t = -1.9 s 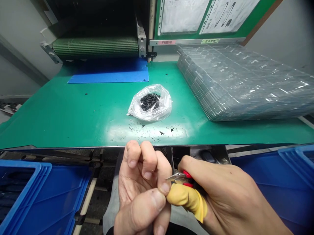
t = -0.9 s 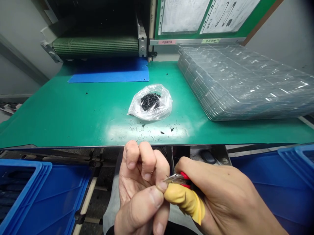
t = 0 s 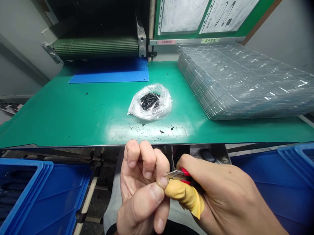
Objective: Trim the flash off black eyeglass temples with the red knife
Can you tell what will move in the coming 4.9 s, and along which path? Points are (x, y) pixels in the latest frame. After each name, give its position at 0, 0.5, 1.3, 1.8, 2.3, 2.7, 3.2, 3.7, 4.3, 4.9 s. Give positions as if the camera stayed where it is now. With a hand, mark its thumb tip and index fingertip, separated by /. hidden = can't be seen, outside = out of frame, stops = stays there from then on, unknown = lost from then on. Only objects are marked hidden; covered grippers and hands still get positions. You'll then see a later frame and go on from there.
red utility knife: (184, 175) (184, 177) (194, 161) (182, 170) (179, 172) (179, 171) (182, 177) (177, 187) (181, 189) (187, 193)
left hand: (154, 180)/(137, 170) (152, 182)/(136, 172) (148, 174)/(125, 160) (156, 180)/(119, 170) (157, 185)/(115, 179) (156, 179)/(117, 174) (152, 177)/(121, 165) (161, 189)/(122, 174) (165, 187)/(126, 174) (174, 195)/(124, 178)
right hand: (181, 176)/(188, 193) (178, 176)/(192, 199) (182, 166)/(197, 184) (174, 177)/(179, 189) (170, 179)/(176, 193) (173, 178)/(174, 189) (173, 181)/(164, 175) (174, 185)/(163, 181) (175, 186)/(168, 184) (178, 187)/(172, 182)

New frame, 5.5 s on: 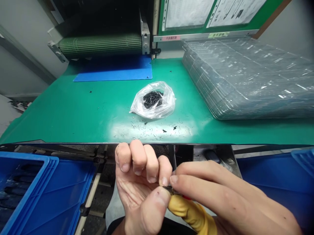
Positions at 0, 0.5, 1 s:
red utility knife: (209, 187) (229, 180) hidden
left hand: (171, 185)/(127, 178) (158, 191)/(119, 180) (149, 193)/(114, 185)

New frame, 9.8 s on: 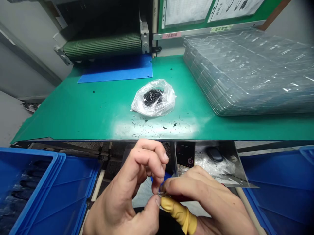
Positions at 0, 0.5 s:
right hand: (169, 201)/(166, 199) (173, 202)/(157, 195)

